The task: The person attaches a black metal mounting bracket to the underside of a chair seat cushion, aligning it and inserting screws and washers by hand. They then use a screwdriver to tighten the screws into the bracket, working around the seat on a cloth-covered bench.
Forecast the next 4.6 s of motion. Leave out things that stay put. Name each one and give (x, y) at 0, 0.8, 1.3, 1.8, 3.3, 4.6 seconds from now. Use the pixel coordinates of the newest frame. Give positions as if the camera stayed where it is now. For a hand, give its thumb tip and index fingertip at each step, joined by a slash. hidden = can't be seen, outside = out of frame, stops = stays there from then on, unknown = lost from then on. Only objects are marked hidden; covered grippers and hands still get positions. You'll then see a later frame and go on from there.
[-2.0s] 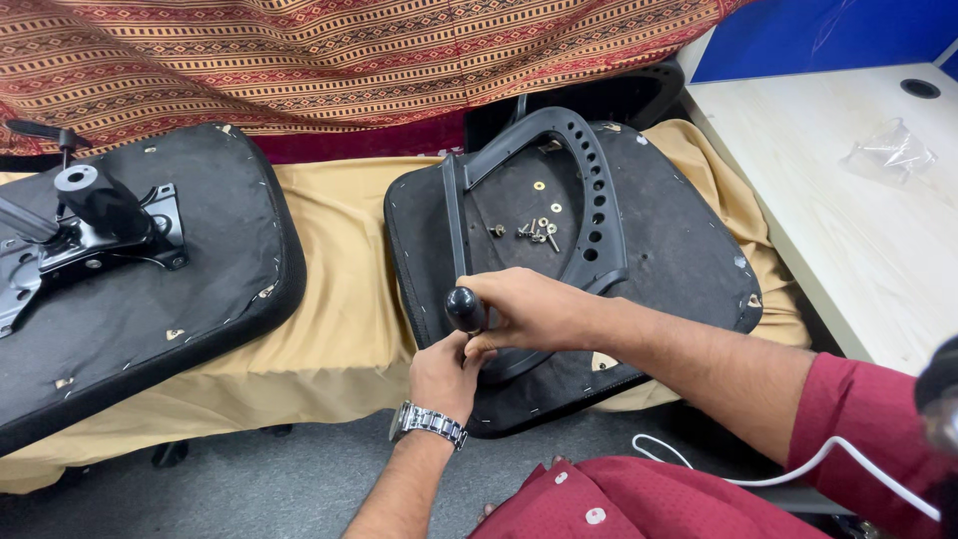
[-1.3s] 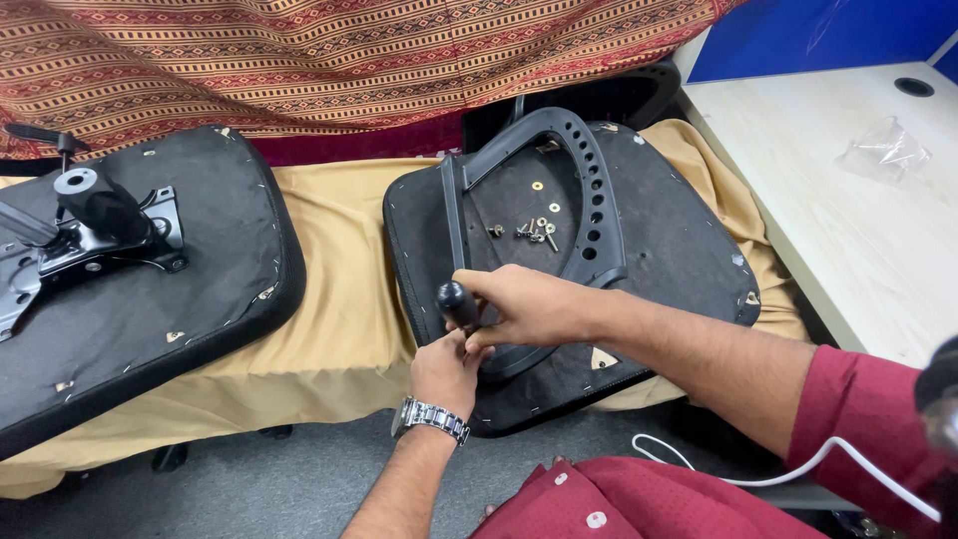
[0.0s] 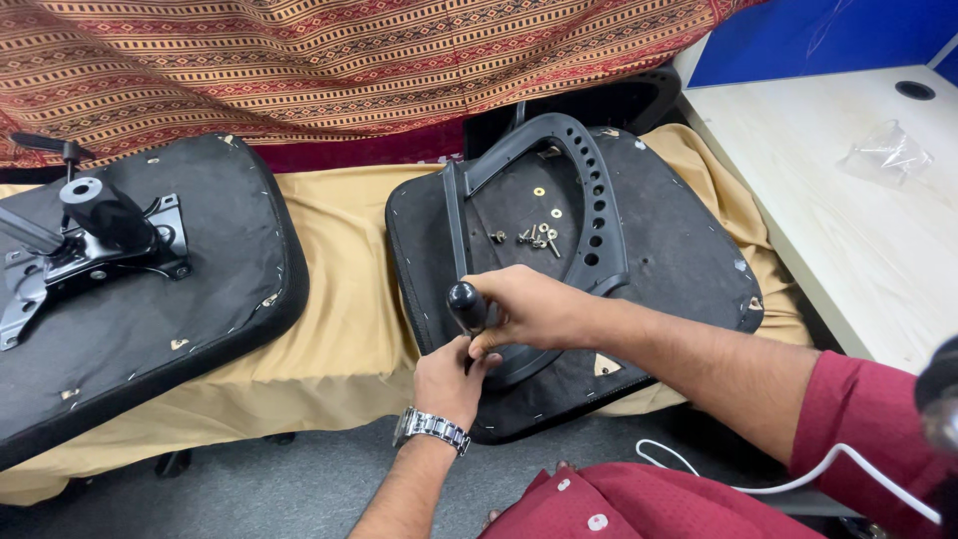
right hand: (472, 359)/(473, 315) (471, 361)/(447, 330) (473, 342)/(453, 327) (464, 353)/(458, 337) (484, 367)/(482, 329) (477, 358)/(471, 332)

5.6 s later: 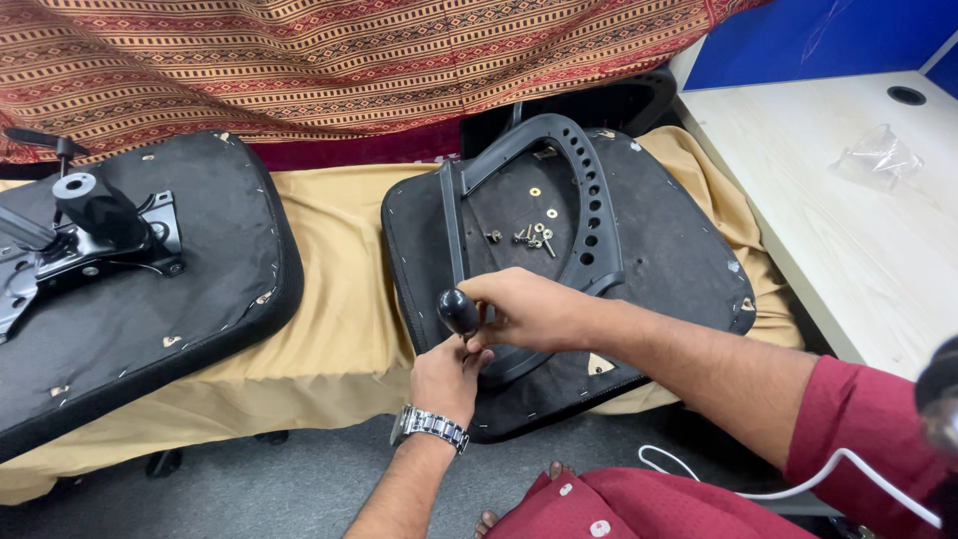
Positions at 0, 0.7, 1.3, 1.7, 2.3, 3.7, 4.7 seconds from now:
black-handled screwdriver: (461, 314) (465, 326) (455, 318) (461, 325) (451, 314) (473, 306) (561, 181)
left hand: (484, 349)/(473, 351) (477, 350)/(476, 346) (485, 347)/(468, 356) (477, 348)/(472, 349) (481, 347)/(470, 346) (481, 348)/(481, 351) (478, 330)/(450, 312)
right hand: (469, 351)/(469, 321) (467, 368)/(471, 316) (477, 352)/(466, 321) (463, 363)/(470, 319) (464, 361)/(468, 320) (461, 362)/(473, 315) (544, 211)/(544, 207)

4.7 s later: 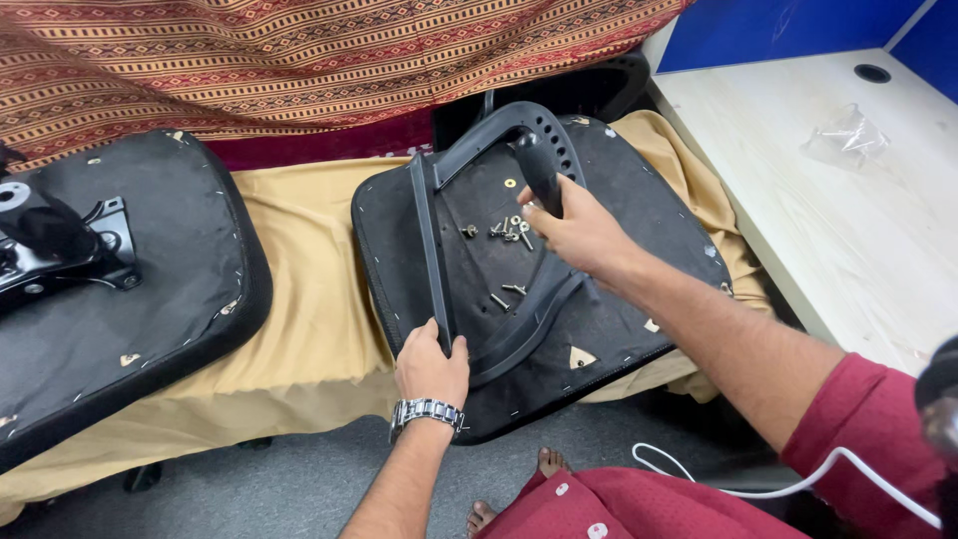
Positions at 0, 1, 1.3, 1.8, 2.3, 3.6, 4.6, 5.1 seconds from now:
black-handled screwdriver: (540, 180) (629, 203) (582, 197) (559, 200) (532, 227) (504, 285) (504, 288) (504, 277)
black chair armrest bracket with holes: (430, 247) (466, 228) stops
left hand: (460, 335)/(431, 317) (464, 305)/(455, 289) (452, 294)/(438, 278) (450, 294)/(439, 281) (464, 309)/(432, 281) (495, 339)/(469, 306) stops
right hand: (523, 212)/(524, 207) (616, 221)/(637, 212) (583, 218)/(589, 223) (570, 222)/(578, 210) (534, 257)/(540, 253) (526, 301)/(519, 284) stops

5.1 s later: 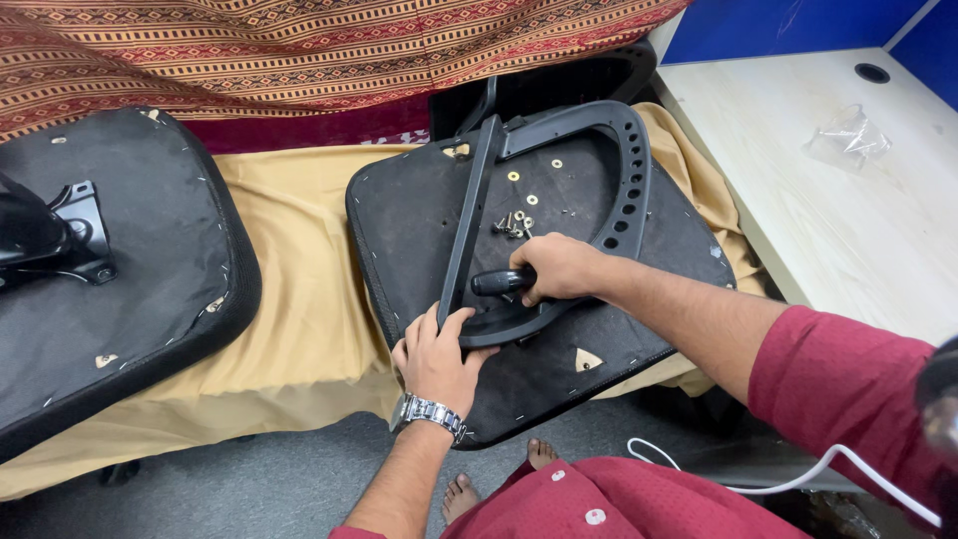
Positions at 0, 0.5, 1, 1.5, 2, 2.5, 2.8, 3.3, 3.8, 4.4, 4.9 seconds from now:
black-handled screwdriver: (504, 281) (503, 283) (506, 281) (514, 247) (551, 172) (565, 206) (558, 213) (556, 213) (535, 232) (519, 265) (502, 265)
left hand: (494, 349)/(469, 312) (494, 348)/(468, 309) (497, 350)/(469, 307) (508, 349)/(470, 304) (533, 344)/(514, 298) (518, 334)/(517, 296) (520, 333)/(517, 296) (518, 334)/(517, 297) (553, 321)/(517, 285) (513, 297)/(513, 297) (511, 298)/(505, 303)
right hand: (529, 305)/(523, 287) (530, 306)/(526, 289) (530, 305)/(526, 297) (517, 274)/(529, 277) (533, 192)/(534, 198) (541, 229)/(537, 228) (533, 238)/(528, 237) (530, 239)/(528, 234) (518, 265)/(515, 250) (513, 292)/(508, 265) (505, 295)/(499, 270)

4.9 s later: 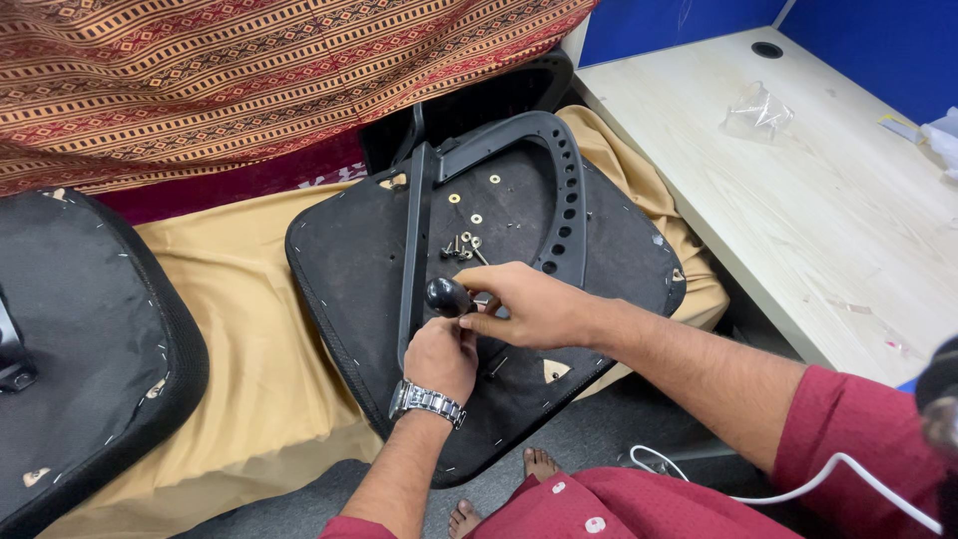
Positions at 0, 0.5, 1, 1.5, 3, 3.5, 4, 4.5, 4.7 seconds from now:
black-handled screwdriver: (451, 298) (461, 296) (475, 290) (482, 287) (472, 282) (476, 276) (484, 276) (465, 280) (468, 281)
left hand: (470, 324)/(465, 330) (476, 324)/(471, 313) (474, 322)/(470, 312) (474, 322)/(472, 307) (474, 318)/(470, 315) stops
right hand: (458, 330)/(448, 303) (461, 330)/(464, 304) (465, 329)/(479, 291) (472, 329)/(484, 289) (472, 321)/(458, 304) (472, 318)/(462, 298) (477, 324)/(465, 305) (468, 321)/(447, 294) (469, 324)/(462, 299)

